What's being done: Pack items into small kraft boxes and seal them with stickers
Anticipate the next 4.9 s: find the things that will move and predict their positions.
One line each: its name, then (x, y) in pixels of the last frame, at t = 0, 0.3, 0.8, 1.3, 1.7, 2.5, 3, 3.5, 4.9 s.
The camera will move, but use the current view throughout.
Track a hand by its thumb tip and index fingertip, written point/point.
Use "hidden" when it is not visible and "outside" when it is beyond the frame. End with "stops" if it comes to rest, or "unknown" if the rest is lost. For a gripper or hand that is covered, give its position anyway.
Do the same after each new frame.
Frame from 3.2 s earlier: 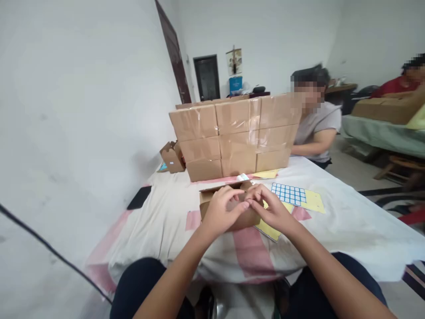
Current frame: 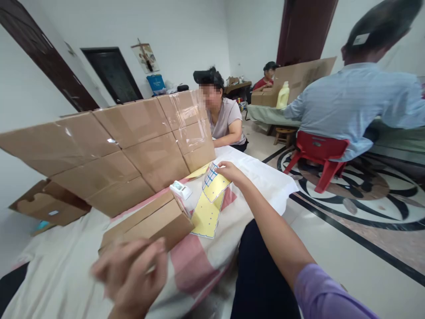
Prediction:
small kraft box: (149, 229) (149, 229) (149, 229) (149, 229) (149, 229) (152, 228) (157, 227) (159, 226) (147, 242)
sheet of blue-bordered stickers: (214, 181) (198, 178) (202, 198) (218, 185) (222, 187) stops
small blue-bordered sticker: hidden hidden (192, 179) (173, 184) (172, 199) (175, 209) (175, 208) (175, 208) hidden
left hand: (165, 239)/(167, 241) (201, 186)/(198, 181) (195, 186)/(196, 186) (170, 186)/(176, 192) (168, 202)/(171, 205) (154, 221)/(148, 204) (153, 221)/(148, 204) (153, 221)/(148, 204) (153, 227)/(151, 207)
right hand: (214, 170)/(215, 171) (200, 178)/(196, 172) (199, 183)/(199, 188) (226, 179)/(227, 180) (178, 199)/(170, 200) (176, 211)/(175, 213) (176, 211)/(173, 213) (175, 212)/(169, 212) (160, 254)/(155, 202)

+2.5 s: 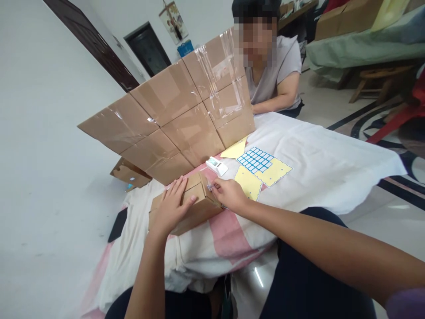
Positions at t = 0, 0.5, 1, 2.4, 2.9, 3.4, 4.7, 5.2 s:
small kraft box: (188, 204) (192, 204) (194, 203) (180, 220) hidden hidden hidden hidden
small kraft box: (130, 174) (130, 174) (130, 174) (130, 174) (130, 174) (130, 174) (114, 172) (84, 202)
printed pouch with yellow edge: hidden hidden hidden hidden hidden (119, 186) (102, 185) (105, 188)
left hand: (193, 194)/(187, 178) (192, 194)/(187, 178) (192, 194)/(187, 178) (192, 199)/(190, 181) (155, 223)/(159, 211) (138, 197)/(134, 195) (107, 186)/(108, 181) (67, 224)/(73, 218)
right hand: (212, 187)/(212, 189) (212, 187)/(209, 188) (211, 188)/(206, 187) (199, 224)/(192, 177) unknown

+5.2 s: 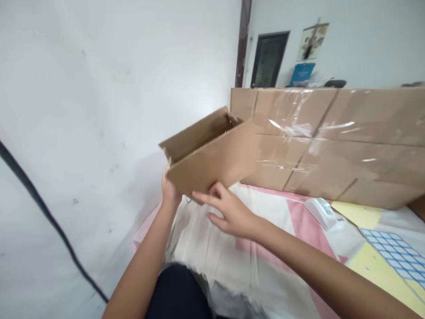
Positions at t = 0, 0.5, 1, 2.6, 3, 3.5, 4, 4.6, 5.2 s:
small kraft box: (209, 158) (370, 293) outside outside outside (367, 284) (338, 273) (346, 265) (349, 268)
printed pouch with yellow edge: (211, 152) (238, 168) (315, 214) hidden hidden hidden hidden hidden hidden
right hand: (211, 213)/(195, 193) outside outside/(407, 305) outside outside/(400, 263) (374, 266)/(379, 227) (364, 221)/(357, 222) (336, 219)/(332, 217) (340, 221)/(338, 219)

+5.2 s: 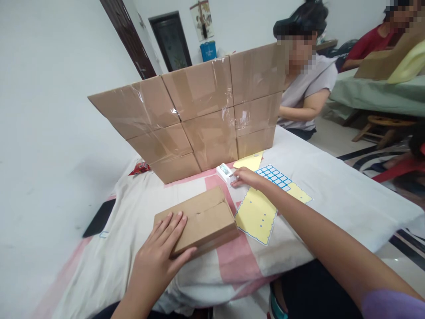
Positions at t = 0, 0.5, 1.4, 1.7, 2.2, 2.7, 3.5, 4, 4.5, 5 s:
small kraft box: (197, 223) (195, 226) (193, 251) (197, 250) (195, 236) (191, 237) (191, 235) (198, 235) (179, 241) (179, 241)
sheet of blue-bordered stickers: (282, 183) (282, 183) (282, 183) (282, 183) (282, 183) (282, 183) (282, 183) (275, 188) (265, 198) (264, 200)
left hand: (191, 245)/(186, 217) (191, 245)/(186, 218) (194, 238)/(198, 234) (177, 240)/(180, 245) (186, 223)/(186, 229) (203, 215)/(200, 216) (201, 210)/(199, 200) (201, 207)/(198, 191) (278, 205)/(264, 188) (259, 197)/(254, 191)
right hand: (232, 176)/(231, 175) (235, 184)/(235, 186) (206, 235)/(201, 234) (207, 253)/(197, 201) (209, 215)/(197, 210) (209, 213)/(194, 213) (245, 171)/(240, 166) (274, 179)/(275, 176) (259, 182)/(250, 183) (265, 200)/(244, 166)

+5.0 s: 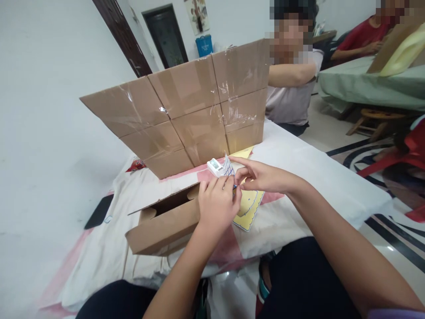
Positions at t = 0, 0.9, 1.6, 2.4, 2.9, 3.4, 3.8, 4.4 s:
small kraft box: (166, 223) (166, 223) (166, 223) (166, 223) (166, 223) (176, 218) (179, 219) (178, 220)
sheet of blue-bordered stickers: (238, 188) (248, 202) (241, 199) (254, 172) (267, 178) stops
small blue-bordered sticker: hidden hidden hidden (211, 187) (191, 196) (188, 185) (191, 189) (192, 191)
left hand: (237, 186)/(234, 181) (238, 183)/(237, 172) (233, 183)/(235, 174) (202, 190)/(207, 178) (182, 196)/(182, 185) (178, 194)/(179, 190) (175, 194)/(181, 186) (175, 192)/(176, 193)
right hand: (241, 189)/(225, 159) (241, 184)/(229, 148) (237, 186)/(224, 151) (267, 165)/(263, 149) (200, 196)/(195, 189) (193, 184)/(191, 187) (195, 190)/(189, 190) (192, 192)/(188, 194)

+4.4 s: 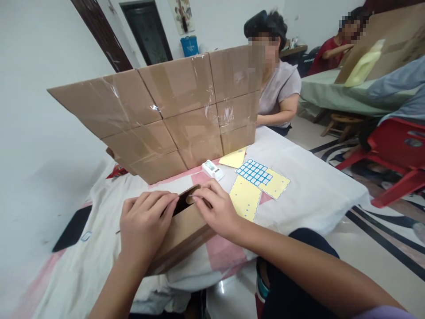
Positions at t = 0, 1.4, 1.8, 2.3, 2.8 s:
small kraft box: (181, 230) (177, 222) (180, 221) (184, 221) (186, 220)
small blue-bordered sticker: (195, 196) (207, 202) (213, 190) (218, 196) (213, 201)
left hand: (175, 199)/(176, 199) (190, 229)/(192, 212) (188, 236)/(191, 211) (183, 236)/(190, 210) (181, 237)/(190, 210)
right hand: (196, 198)/(191, 199) (209, 202)/(204, 205) (214, 192)/(214, 194) (216, 195)/(219, 196) (212, 201)/(216, 202)

